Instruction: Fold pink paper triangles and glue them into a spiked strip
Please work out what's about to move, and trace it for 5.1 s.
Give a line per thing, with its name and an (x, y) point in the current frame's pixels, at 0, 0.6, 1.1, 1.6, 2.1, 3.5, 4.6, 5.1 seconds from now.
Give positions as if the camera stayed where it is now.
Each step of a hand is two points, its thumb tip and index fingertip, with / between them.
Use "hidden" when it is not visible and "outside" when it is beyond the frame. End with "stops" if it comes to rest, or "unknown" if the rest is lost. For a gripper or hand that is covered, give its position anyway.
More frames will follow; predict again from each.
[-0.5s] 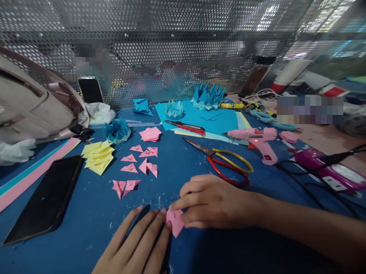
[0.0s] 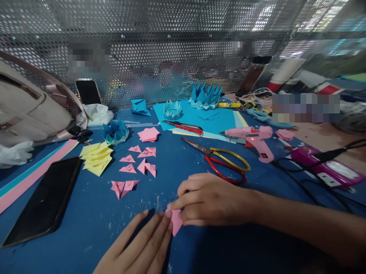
pink folded paper: (176, 219) (175, 215) (173, 216) (174, 215) (174, 218) (182, 224) (185, 224) (187, 222)
left hand: (160, 258)/(173, 230) (166, 258)/(178, 231) (165, 260)/(180, 233) (165, 270)/(179, 239) unknown
right hand: (183, 224)/(183, 218) (184, 226)/(176, 215) (179, 221)/(172, 210) (174, 235)/(155, 222) (180, 211)/(173, 205) (179, 212)/(180, 212) (189, 206)/(190, 207) (182, 203)/(184, 206)

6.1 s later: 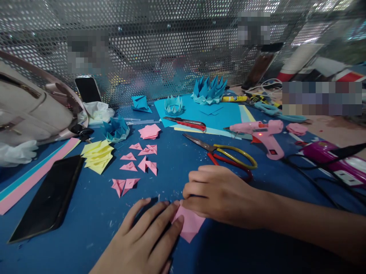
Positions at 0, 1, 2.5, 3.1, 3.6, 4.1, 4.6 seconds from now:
left hand: (166, 239)/(182, 220) (172, 253)/(184, 222) (177, 261)/(186, 223) (168, 252)/(184, 222) (171, 257)/(184, 222) (171, 255)/(184, 223) (164, 247)/(181, 228)
right hand: (188, 201)/(193, 205) (184, 206)/(189, 200) (191, 211)/(206, 209) (184, 204)/(188, 208) (197, 217)/(210, 219) (194, 218)/(197, 220) (186, 209)/(187, 210)

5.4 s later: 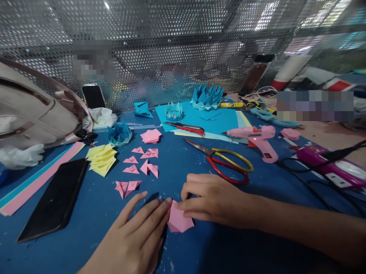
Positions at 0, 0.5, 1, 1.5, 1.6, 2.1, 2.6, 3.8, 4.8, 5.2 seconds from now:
pink folded paper: (180, 218) (180, 217) (179, 218) (179, 218) (180, 219) (179, 223) (180, 222) (179, 222) (181, 224) (183, 235)
left hand: (165, 231)/(175, 214) (167, 234)/(176, 218) (164, 245)/(175, 224) (164, 204)/(165, 207) (169, 205)/(166, 209) (170, 206)/(168, 214) (175, 218)/(172, 218) (170, 236)/(177, 228) (170, 235)/(179, 227) (167, 221)/(178, 235)
right hand: (183, 213)/(180, 210) (183, 213)/(179, 207) (182, 211)/(178, 206) (183, 214)/(180, 206) (183, 216)/(180, 207) (185, 221)/(187, 212) (187, 222)/(188, 213) (182, 219)/(176, 209) (180, 204)/(176, 207) (180, 222)/(174, 211)

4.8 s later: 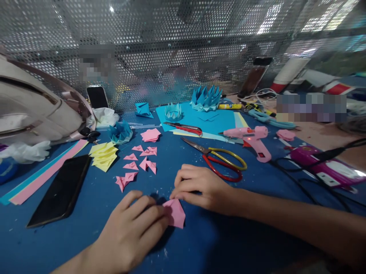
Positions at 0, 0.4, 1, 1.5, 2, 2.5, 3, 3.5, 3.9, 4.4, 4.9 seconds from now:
pink folded paper: (174, 213) (176, 223) (178, 205) (173, 201) stops
left hand: (164, 221)/(173, 217) (162, 210)/(172, 223) (175, 244)/(190, 235) (185, 255)/(188, 227) (188, 266)/(187, 214) (187, 273)/(183, 207) (187, 273)/(183, 207) (189, 272)/(184, 209) (186, 271)/(184, 209) (187, 269)/(185, 209) (187, 273)/(184, 208)
right hand: (175, 196)/(171, 199) (174, 212)/(169, 203) (174, 191)/(183, 197) (180, 190)/(183, 192) (180, 189)/(182, 192) (178, 195)/(181, 198) (180, 196)/(179, 196) (177, 194)/(182, 193) (180, 196)/(179, 193) (176, 193)/(176, 193) (176, 191)/(178, 193)

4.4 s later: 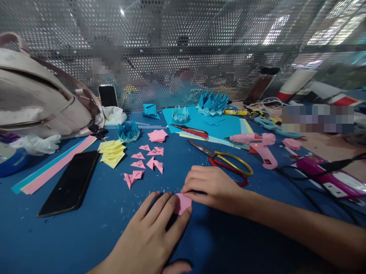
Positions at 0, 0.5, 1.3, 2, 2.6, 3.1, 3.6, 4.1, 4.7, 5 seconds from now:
pink folded paper: (182, 203) (182, 203) (182, 202) (183, 202) (183, 205) (183, 204) (182, 204) (180, 205) (185, 194) (190, 198)
left hand: (195, 269)/(192, 210) (194, 272)/(192, 209) (191, 273)/(190, 208) (193, 272)/(192, 208) (193, 267)/(191, 208) (193, 268)/(192, 208) (190, 261)/(193, 209) (185, 244)/(191, 212) (181, 233)/(192, 214) (181, 236)/(197, 215)
right hand: (184, 193)/(183, 194) (184, 192)/(185, 194) (188, 193)/(183, 197) (192, 199)/(199, 202) (187, 195)/(188, 197) (197, 201)/(200, 206) (194, 202)/(200, 204) (191, 204)/(195, 209) (187, 190)/(180, 183) (186, 192)/(184, 189)

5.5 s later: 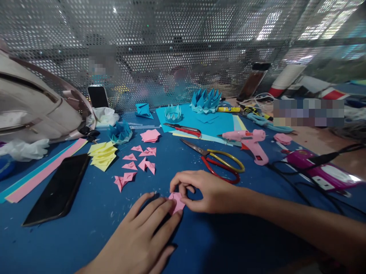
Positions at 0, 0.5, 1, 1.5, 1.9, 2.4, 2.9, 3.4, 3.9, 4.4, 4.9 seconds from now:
left hand: (170, 239)/(183, 213) (174, 243)/(187, 209) (179, 251)/(189, 208) (182, 255)/(190, 208) (184, 256)/(188, 205) (186, 252)/(188, 205) (185, 253)/(189, 205) (184, 252)/(190, 206) (180, 246)/(189, 207) (184, 253)/(189, 206) (185, 252)/(189, 205)
right hand: (185, 199)/(175, 195) (179, 199)/(178, 199) (178, 199)/(180, 198) (176, 198)/(179, 199) (174, 198)/(178, 198) (175, 197)/(177, 196) (192, 210)/(182, 205) (183, 203)/(170, 200) (177, 193)/(175, 191) (174, 194)/(179, 195) (175, 193)/(179, 195)

